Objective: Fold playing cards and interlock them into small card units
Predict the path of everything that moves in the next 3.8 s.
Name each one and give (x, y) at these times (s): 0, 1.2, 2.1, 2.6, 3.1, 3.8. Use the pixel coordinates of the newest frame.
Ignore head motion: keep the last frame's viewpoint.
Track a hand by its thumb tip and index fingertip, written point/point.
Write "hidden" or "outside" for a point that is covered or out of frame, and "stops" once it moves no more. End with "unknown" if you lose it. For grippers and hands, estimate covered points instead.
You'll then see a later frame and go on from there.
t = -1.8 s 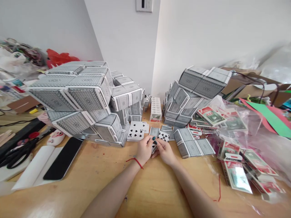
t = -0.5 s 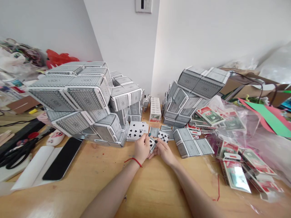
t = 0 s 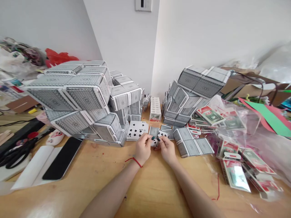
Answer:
left hand: (151, 139)/(153, 141) (150, 139)/(152, 131) (151, 138)/(154, 135) (151, 138)/(153, 135) (148, 139)/(150, 132) (150, 140)/(151, 134)
right hand: (159, 139)/(157, 142) (159, 138)/(159, 131) (161, 137)/(158, 134) (158, 138)/(153, 139) (159, 137)/(154, 136) (165, 134)/(157, 132)

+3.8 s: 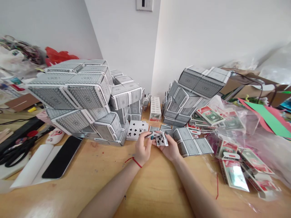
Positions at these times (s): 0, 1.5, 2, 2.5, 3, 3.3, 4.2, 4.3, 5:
left hand: (150, 139)/(151, 134) (161, 147)/(160, 138) (161, 147)/(162, 136) (161, 147)/(161, 137) stops

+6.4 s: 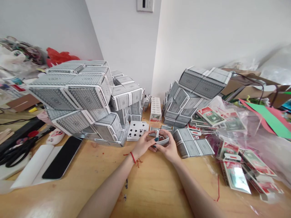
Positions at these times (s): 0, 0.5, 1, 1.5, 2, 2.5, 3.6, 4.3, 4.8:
left hand: (156, 140)/(155, 132) (157, 142)/(157, 132) (159, 146)/(158, 132) (160, 147)/(159, 133) (157, 144)/(157, 132) (155, 144)/(156, 132) (156, 145)/(158, 133) (156, 145)/(158, 133) (159, 149)/(161, 135)
right hand: (155, 146)/(161, 131) (157, 144)/(164, 129) (163, 139)/(163, 130) (163, 142)/(160, 130) unknown

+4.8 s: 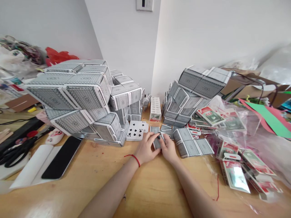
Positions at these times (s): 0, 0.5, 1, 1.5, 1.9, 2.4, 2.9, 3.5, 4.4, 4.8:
folded playing-card unit: (157, 142) (156, 143) (158, 144) (167, 132) (167, 128) stops
six of spades playing card: (165, 135) (165, 135) (165, 135) (162, 139) (161, 139) stops
left hand: (159, 149)/(161, 135) (159, 144)/(158, 142) (157, 141)/(153, 146) (153, 139)/(154, 135) (151, 140)/(154, 135) (144, 138)/(143, 129) (144, 139)/(145, 131) (146, 138)/(149, 132) (145, 138)/(143, 129) (143, 138)/(144, 131)
right hand: (160, 138)/(159, 140) (160, 139)/(161, 148) (162, 138)/(161, 146) (168, 134)/(170, 128) (165, 135)/(165, 131) (163, 136)/(161, 135) (162, 136)/(161, 135) stops

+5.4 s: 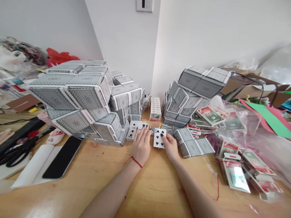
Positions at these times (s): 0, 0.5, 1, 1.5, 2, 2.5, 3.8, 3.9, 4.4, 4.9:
black-suit playing card: (141, 129) (161, 141) (155, 141) (152, 140) (152, 142) (153, 141) (154, 139) (154, 139) (155, 140) (156, 140)
left hand: (148, 139)/(152, 132) (156, 147)/(162, 148) (147, 142)/(151, 145) (146, 139)/(154, 137) (153, 140)/(153, 133) (150, 138)/(150, 136) (152, 138)/(153, 139) (152, 138)/(153, 137) (150, 137)/(152, 134) (149, 136)/(151, 134)

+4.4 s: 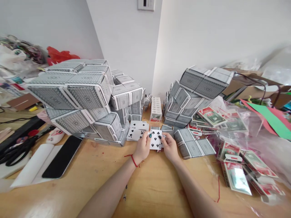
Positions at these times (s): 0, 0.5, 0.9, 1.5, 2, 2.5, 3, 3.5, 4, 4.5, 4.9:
left hand: (150, 137)/(153, 134) (149, 137)/(151, 134) (150, 137)/(151, 134) (150, 136)/(151, 135) (149, 137)/(150, 136) (150, 137)/(150, 138) (150, 138)/(151, 138) (151, 139)/(152, 137) (154, 142)/(157, 139) (154, 142)/(157, 139) (153, 140)/(155, 139)

